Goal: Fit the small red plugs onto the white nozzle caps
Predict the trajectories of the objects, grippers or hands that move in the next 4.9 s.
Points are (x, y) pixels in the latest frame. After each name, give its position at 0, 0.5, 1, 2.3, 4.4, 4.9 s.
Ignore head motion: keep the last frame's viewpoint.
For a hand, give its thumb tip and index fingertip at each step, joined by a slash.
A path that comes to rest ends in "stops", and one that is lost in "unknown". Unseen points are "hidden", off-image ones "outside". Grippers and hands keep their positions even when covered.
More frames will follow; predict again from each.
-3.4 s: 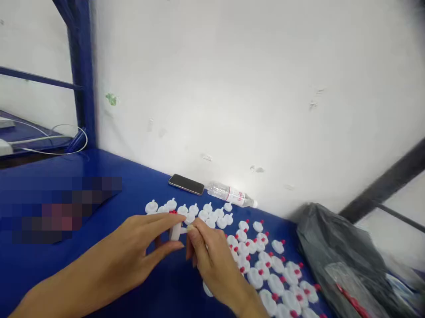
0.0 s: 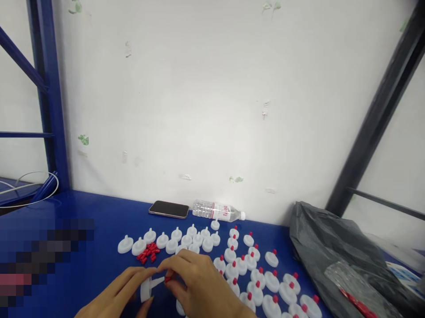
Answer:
white nozzle cap: hidden hidden (148, 284) (174, 255) (209, 283) (209, 283)
white nozzle cap: (125, 245) (125, 245) (125, 245) (125, 245) (129, 286) (134, 287)
right hand: (172, 283)/(155, 272) (162, 284)/(156, 271) (162, 279)/(167, 298) (186, 255)/(198, 276) (215, 229)/(226, 251) (213, 232)/(227, 252)

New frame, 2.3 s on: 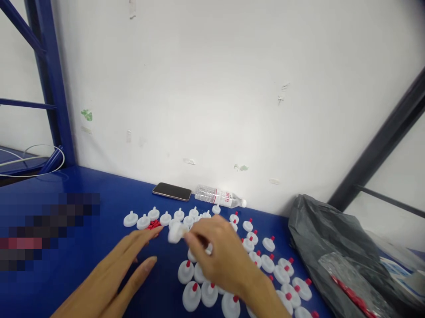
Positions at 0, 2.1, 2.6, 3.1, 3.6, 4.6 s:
white nozzle cap: (176, 232) (208, 260) (208, 260) (208, 260) (208, 260) hidden
white nozzle cap: (131, 219) (133, 257) (136, 258) (137, 260) (137, 255) (153, 268)
small red plug: hidden (145, 257) (147, 264) (149, 265) (151, 267) (153, 250)
left hand: (143, 263)/(151, 230) (140, 260)/(152, 247) (142, 257)/(143, 262) (147, 267)/(147, 265) (145, 261)/(149, 266) (158, 258)/(155, 253)
right hand: (188, 233)/(199, 253) (216, 213)/(225, 234) (214, 215)/(226, 234) (214, 217)/(227, 235) (213, 218)/(226, 237) (151, 280)/(164, 244)

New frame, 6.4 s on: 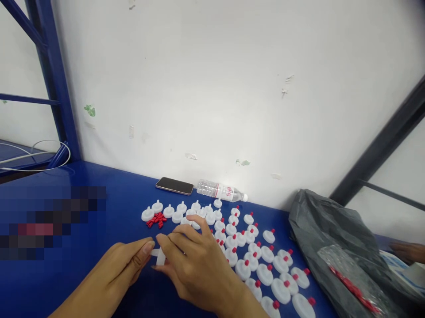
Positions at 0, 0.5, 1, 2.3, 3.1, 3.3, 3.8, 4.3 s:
white nozzle cap: (161, 255) (156, 253) (158, 254) (250, 200) (242, 224) stops
white nozzle cap: (147, 215) (147, 215) (147, 215) (147, 215) (145, 215) (144, 220) (128, 236) (158, 245)
left hand: (152, 250)/(139, 279) (156, 248)/(140, 273) (153, 236)/(131, 268) (139, 239)/(154, 210) (139, 238)/(152, 213) (140, 236)/(153, 214) (136, 230)/(139, 230) (159, 241)/(155, 247)
right hand: (155, 264)/(157, 239) (161, 249)/(154, 230) (159, 254)/(157, 234) (243, 198)/(244, 198) (245, 216)/(243, 214) (242, 209)/(242, 211) (238, 203)/(234, 208) (155, 267)/(162, 234)

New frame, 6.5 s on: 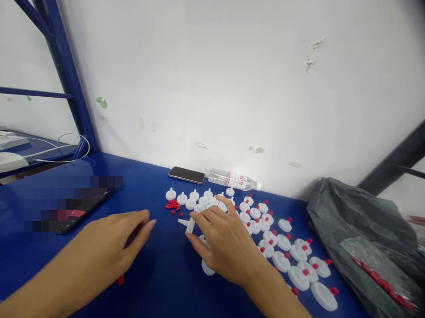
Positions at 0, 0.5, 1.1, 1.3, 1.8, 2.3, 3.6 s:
white nozzle cap: (189, 225) (189, 227) (174, 237) (176, 236) (175, 238) (163, 260) (274, 193)
small red plug: (122, 280) (139, 256) (160, 227) (161, 226) (160, 230) (140, 268) hidden
right hand: (190, 232)/(191, 223) (188, 234)/(189, 224) (173, 249)/(171, 228) (174, 245)/(173, 226) (176, 246)/(172, 224) (156, 273)/(160, 245) (273, 187)/(274, 193)

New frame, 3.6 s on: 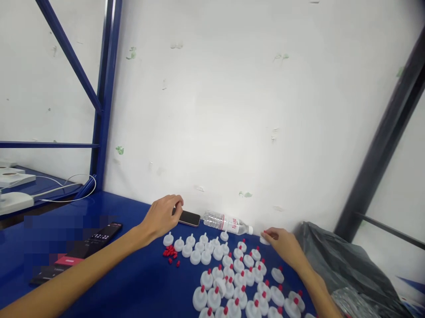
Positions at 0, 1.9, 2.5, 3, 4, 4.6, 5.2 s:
white nozzle cap: (265, 238) (264, 253) stops
white nozzle cap: (168, 239) (209, 252) (203, 265) (202, 266) (195, 266) (196, 268) (222, 241)
small red plug: hidden hidden (192, 250) (196, 258) hidden hidden (212, 242)
right hand: (263, 232)/(264, 239) (210, 257)/(206, 246) (200, 268)/(200, 261) (199, 274)/(197, 260) (198, 275)/(193, 253) (200, 273)/(193, 257) (222, 249)/(213, 239)

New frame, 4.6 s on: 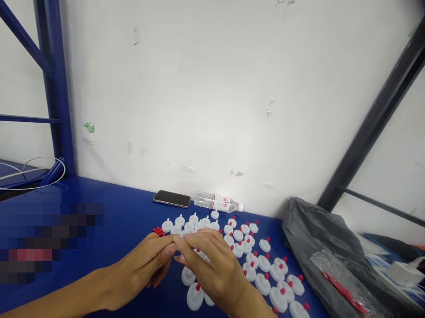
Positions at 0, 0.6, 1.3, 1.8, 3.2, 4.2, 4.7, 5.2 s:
white nozzle cap: (179, 250) (208, 220) (267, 229) (262, 235) stops
small red plug: hidden (196, 223) (271, 222) hidden (265, 229) stops
white nozzle cap: (167, 226) (167, 226) (167, 226) (172, 217) (203, 230) (191, 240) (189, 245) (187, 247)
left hand: (176, 245)/(170, 274) (174, 229)/(165, 251) (167, 219)/(171, 218) (172, 214)/(171, 217) (167, 241)/(169, 245) (181, 235)/(178, 242) (177, 241)/(169, 258) (177, 241)/(166, 260)
right hand: (185, 254)/(175, 240) (210, 228)/(200, 219) (266, 223)/(268, 226) (260, 208)/(262, 214) (203, 238)/(204, 230) (194, 247)/(189, 238) (190, 254)/(185, 243) (187, 254)/(185, 242)

